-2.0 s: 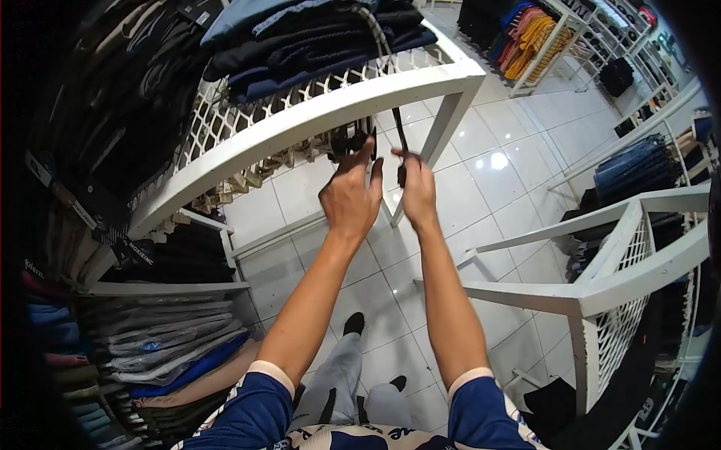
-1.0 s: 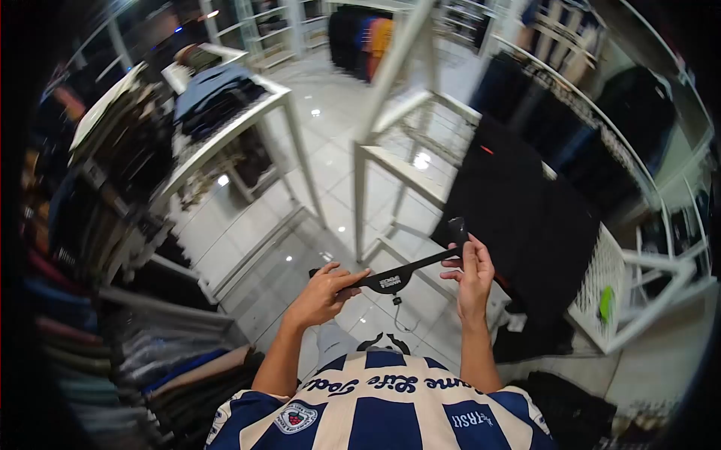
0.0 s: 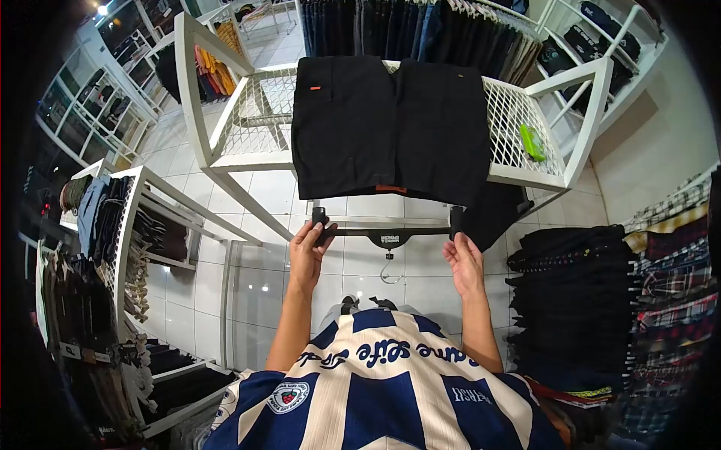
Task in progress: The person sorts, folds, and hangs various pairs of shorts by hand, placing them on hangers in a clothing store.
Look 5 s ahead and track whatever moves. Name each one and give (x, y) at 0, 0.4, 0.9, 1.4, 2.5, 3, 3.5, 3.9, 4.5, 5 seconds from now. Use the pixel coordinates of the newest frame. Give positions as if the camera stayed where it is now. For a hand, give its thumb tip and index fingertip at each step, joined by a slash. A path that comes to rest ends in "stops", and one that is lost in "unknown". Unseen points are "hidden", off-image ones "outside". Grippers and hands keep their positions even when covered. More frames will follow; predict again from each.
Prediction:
black clip hanger: (389, 236) (392, 231) (394, 230) (393, 227) (399, 229) (399, 214) (399, 215) (398, 218) (395, 220) (393, 212)
left hand: (317, 222)/(323, 217) (324, 220)/(325, 214) (326, 222)/(327, 215) (324, 218)/(325, 210) (324, 221)/(325, 213) (325, 213)/(323, 203) (327, 214)/(325, 207) (313, 204)/(318, 207) (312, 189)/(311, 197) (316, 195)/(314, 201)
right hand: (457, 236)/(452, 234) (459, 234)/(455, 232) (458, 233)/(454, 230) (458, 230)/(455, 228) (469, 230)/(465, 229) (471, 211)/(466, 215) (344, 258)/(349, 255) (333, 227)/(331, 227) (329, 230)/(327, 233) (329, 212)/(326, 216)

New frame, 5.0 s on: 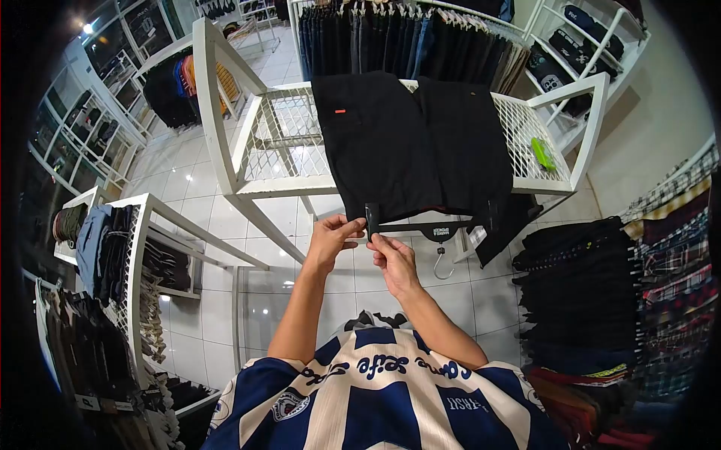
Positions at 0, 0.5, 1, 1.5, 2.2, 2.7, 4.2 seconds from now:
black clip hanger: (437, 229) (440, 229) (440, 229) (440, 229) (456, 233) (492, 214) (516, 276)
black shorts with orange labels: (415, 152) (418, 150) (417, 150) (419, 151) (425, 153) (426, 152) (482, 297)
left hand: (361, 219)/(358, 225) (366, 222)/(368, 224) (383, 216)/(378, 222) (375, 215)/(373, 226) (387, 219)/(382, 229) (417, 276)/(423, 221) (525, 292)/(517, 286)
right hand: (375, 235)/(370, 239) (422, 239)/(407, 237) (500, 207)/(497, 204) (505, 204)/(499, 206) (502, 218)/(488, 220) (527, 194)/(517, 182) (539, 318)/(535, 305)

